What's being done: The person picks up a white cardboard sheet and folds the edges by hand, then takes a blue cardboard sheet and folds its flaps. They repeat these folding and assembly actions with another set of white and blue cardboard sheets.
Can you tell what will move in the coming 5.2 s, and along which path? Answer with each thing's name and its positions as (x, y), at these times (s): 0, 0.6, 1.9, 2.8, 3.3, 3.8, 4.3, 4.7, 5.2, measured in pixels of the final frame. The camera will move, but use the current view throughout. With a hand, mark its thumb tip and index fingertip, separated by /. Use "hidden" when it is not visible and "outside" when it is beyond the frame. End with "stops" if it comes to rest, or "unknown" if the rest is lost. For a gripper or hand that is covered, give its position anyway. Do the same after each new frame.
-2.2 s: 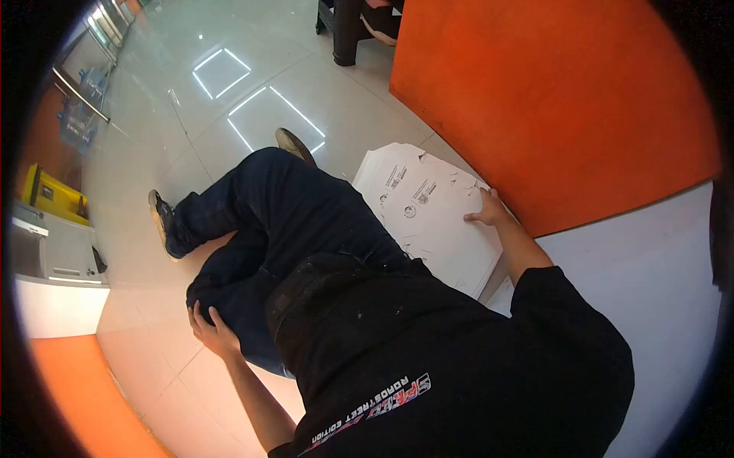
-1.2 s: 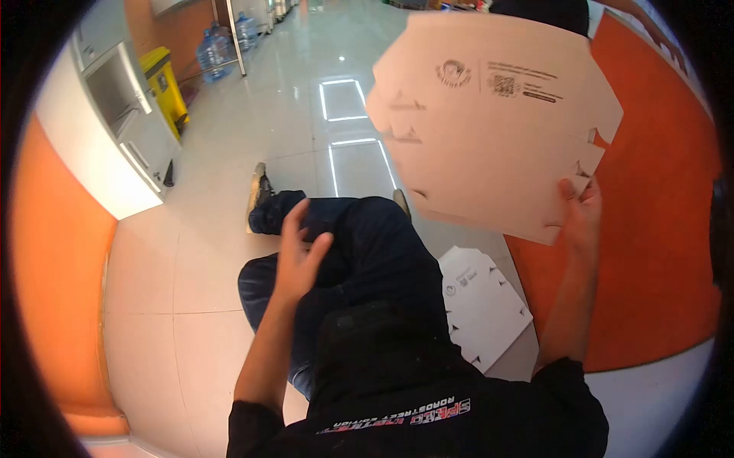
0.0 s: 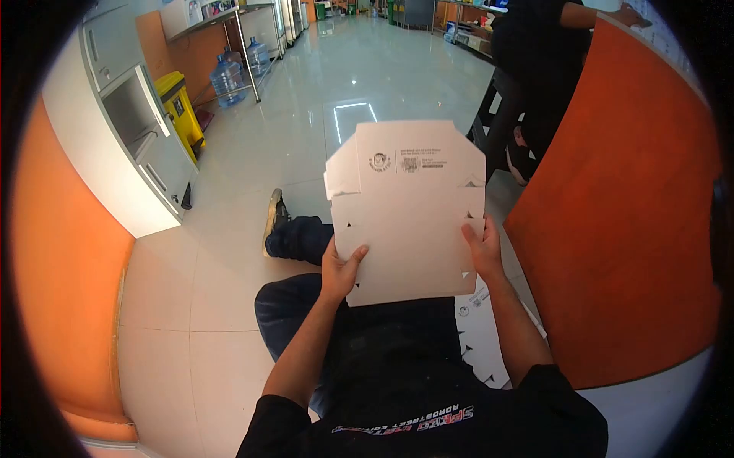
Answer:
stack of white cardboard box blanks: (407, 214) (402, 212) (377, 250) (378, 264) (378, 265) (380, 267) (377, 257) (382, 252) (383, 254)
left hand: (367, 243)/(355, 227) (357, 237)/(351, 225) (355, 276)/(358, 271) (353, 284)/(355, 278) (355, 285)/(355, 279) (352, 284)/(352, 277) (347, 285)/(360, 281) (348, 280)/(366, 282) (352, 270)/(366, 271)
right hand: (463, 219)/(469, 207) (463, 219)/(465, 208) (416, 207)/(413, 201) (413, 213)/(414, 199) (384, 225)/(384, 208) (376, 232)/(377, 219) (349, 299)/(351, 282) (358, 271)/(362, 275) (352, 270)/(359, 267)

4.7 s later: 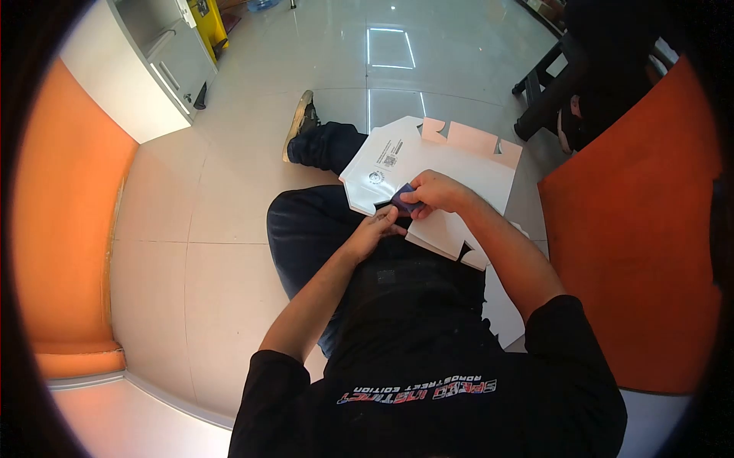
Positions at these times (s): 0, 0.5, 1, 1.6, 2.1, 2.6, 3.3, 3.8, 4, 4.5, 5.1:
stack of white cardboard box blanks: (434, 177) (433, 180) (431, 183) (433, 182) (436, 177) (441, 177) (441, 185) (447, 185) (446, 184) (449, 183) (445, 179)
left hand: (392, 201)/(407, 206) (397, 190)/(408, 194) (400, 190)/(407, 190) (399, 187)/(401, 192) (409, 186)/(409, 193) (425, 206)/(416, 201) (429, 206)/(417, 203) (413, 196)/(416, 196) (433, 199)/(431, 199) (434, 217)/(435, 207) (432, 222)/(435, 205)
right hand: (402, 192)/(404, 198) (397, 191)/(403, 188) (399, 187)/(398, 191) (421, 254)/(423, 220) (442, 202)/(437, 200) (441, 224)/(443, 216) (437, 222)/(436, 215) (460, 279)/(466, 248) (456, 270)/(464, 240) (465, 261)/(463, 241) (469, 234)/(471, 221)

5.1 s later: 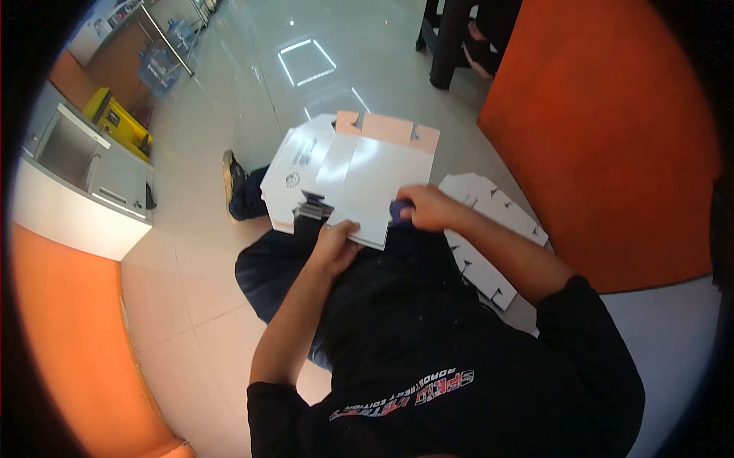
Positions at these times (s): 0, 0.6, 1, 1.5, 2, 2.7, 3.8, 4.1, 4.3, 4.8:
stack of white cardboard box blanks: (352, 175) (372, 195) (369, 187) (366, 178) (364, 173) (382, 199) (375, 187) (369, 196) stops
left hand: (357, 222)/(358, 203) (310, 203)/(294, 189) (350, 243)/(349, 221) (358, 243)/(361, 234) (363, 241)/(360, 228) (375, 232)/(386, 215) (350, 217)/(347, 181) (390, 219)/(372, 170) (392, 223)/(371, 165) (393, 225)/(374, 162)
right hand: (402, 214)/(400, 200) (414, 224)/(398, 214) (403, 233)/(390, 223) (397, 230)/(395, 223) (402, 225)/(392, 216) (433, 213)/(431, 208) (377, 249)/(375, 238) (378, 145)/(382, 127) (383, 106)/(390, 94) (381, 126)/(375, 114)

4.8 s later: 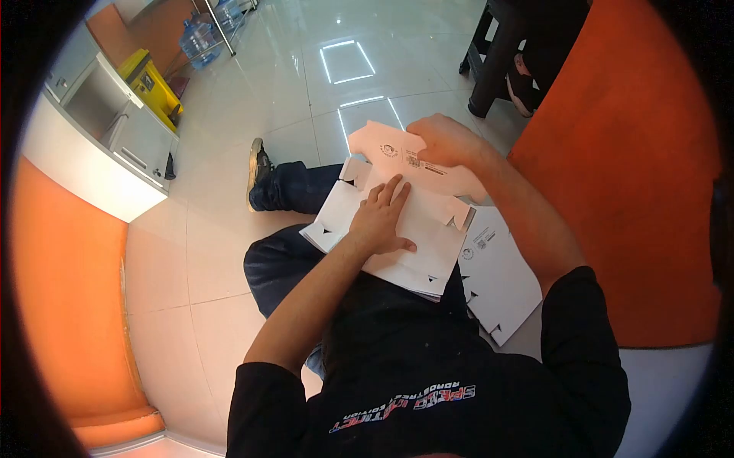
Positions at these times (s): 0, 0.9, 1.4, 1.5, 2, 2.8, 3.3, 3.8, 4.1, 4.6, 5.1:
stack of white cardboard box blanks: (396, 215) (502, 169) (499, 206) (487, 202) stops
blue and white cardboard box blank: hidden hidden (510, 191) (510, 192) (495, 108) (301, 187) (257, 211) (262, 218) (265, 217) (243, 221) (258, 302)
left hand: (412, 248)/(405, 183) (310, 238)/(302, 223) (310, 243)/(303, 231) (310, 244)/(303, 232) (339, 247)/(325, 213) (274, 239)/(292, 223) (268, 223)/(276, 208) (306, 238)/(300, 217) (312, 241)/(301, 215) (262, 247)/(267, 217) (250, 323)/(267, 293)
right hand: (419, 149)/(416, 136) (555, 163)/(558, 156) (549, 162)/(555, 156) (553, 157)/(558, 152) (559, 58)/(552, 59) (319, 277)/(308, 213) (345, 250)/(327, 230) (331, 258)/(312, 232) (325, 249)/(305, 226) (303, 274)/(288, 215) (266, 265)/(243, 243)

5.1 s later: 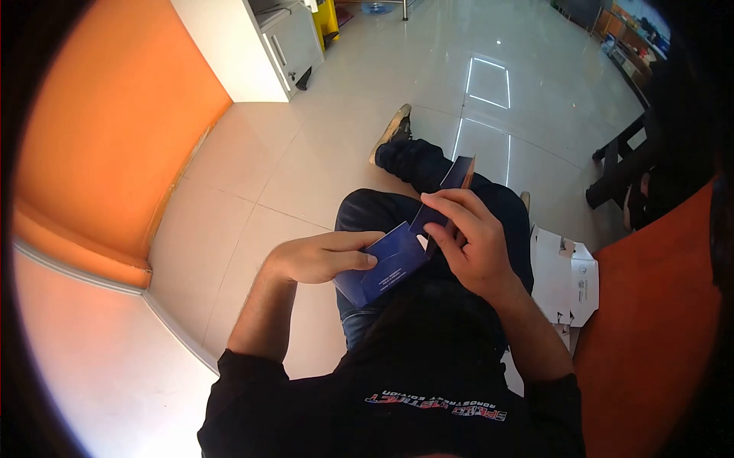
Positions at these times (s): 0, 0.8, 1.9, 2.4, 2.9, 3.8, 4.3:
blue and white cardboard box blank: (399, 246) (391, 268) (391, 241) (389, 244) (385, 240) (392, 220) (391, 187)
left hand: (377, 259)/(399, 242) (387, 280)/(379, 284) (383, 267)/(393, 270) (385, 286)/(398, 270) (390, 275)/(383, 242) (370, 237)/(369, 221) (308, 220)/(312, 195)
right hand: (435, 221)/(432, 189) (397, 261)/(384, 250) (408, 242)/(405, 223) (405, 255)/(400, 237) (409, 256)/(397, 252) (414, 249)/(401, 217) (456, 210)/(453, 160)

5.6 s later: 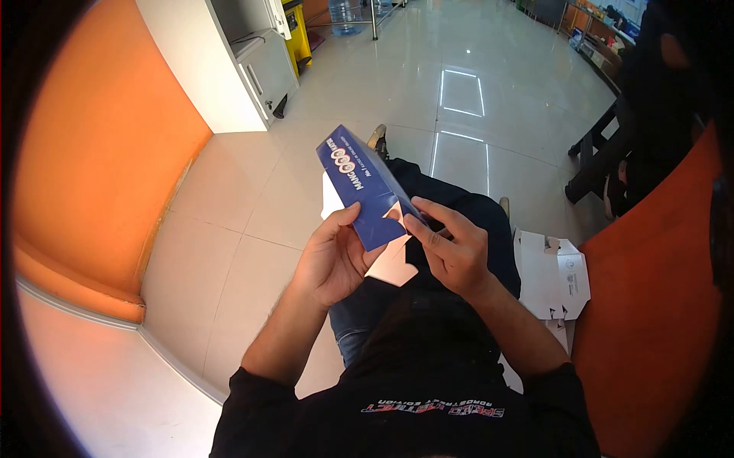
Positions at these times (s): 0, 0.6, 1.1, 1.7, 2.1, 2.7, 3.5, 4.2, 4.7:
blue and white cardboard box blank: (369, 200) (361, 219) (383, 244) (377, 240) (392, 223) (419, 236) (416, 247) (404, 249) (419, 203)
left hand: (352, 198)/(377, 200) (397, 245)/(387, 207) (388, 251)/(389, 247) (388, 237)/(387, 234) (390, 239)/(391, 223) (392, 243)/(402, 237) (443, 249)/(433, 248) (429, 274)/(432, 267) (416, 191)/(420, 172)
right hand: (417, 232)/(406, 213) (403, 243)/(397, 222) (416, 235)/(418, 223) (438, 249)/(443, 239) (433, 240)/(438, 231) (453, 230)/(459, 227) (457, 235)/(467, 221) (445, 258)/(444, 254) (426, 258)/(437, 222)

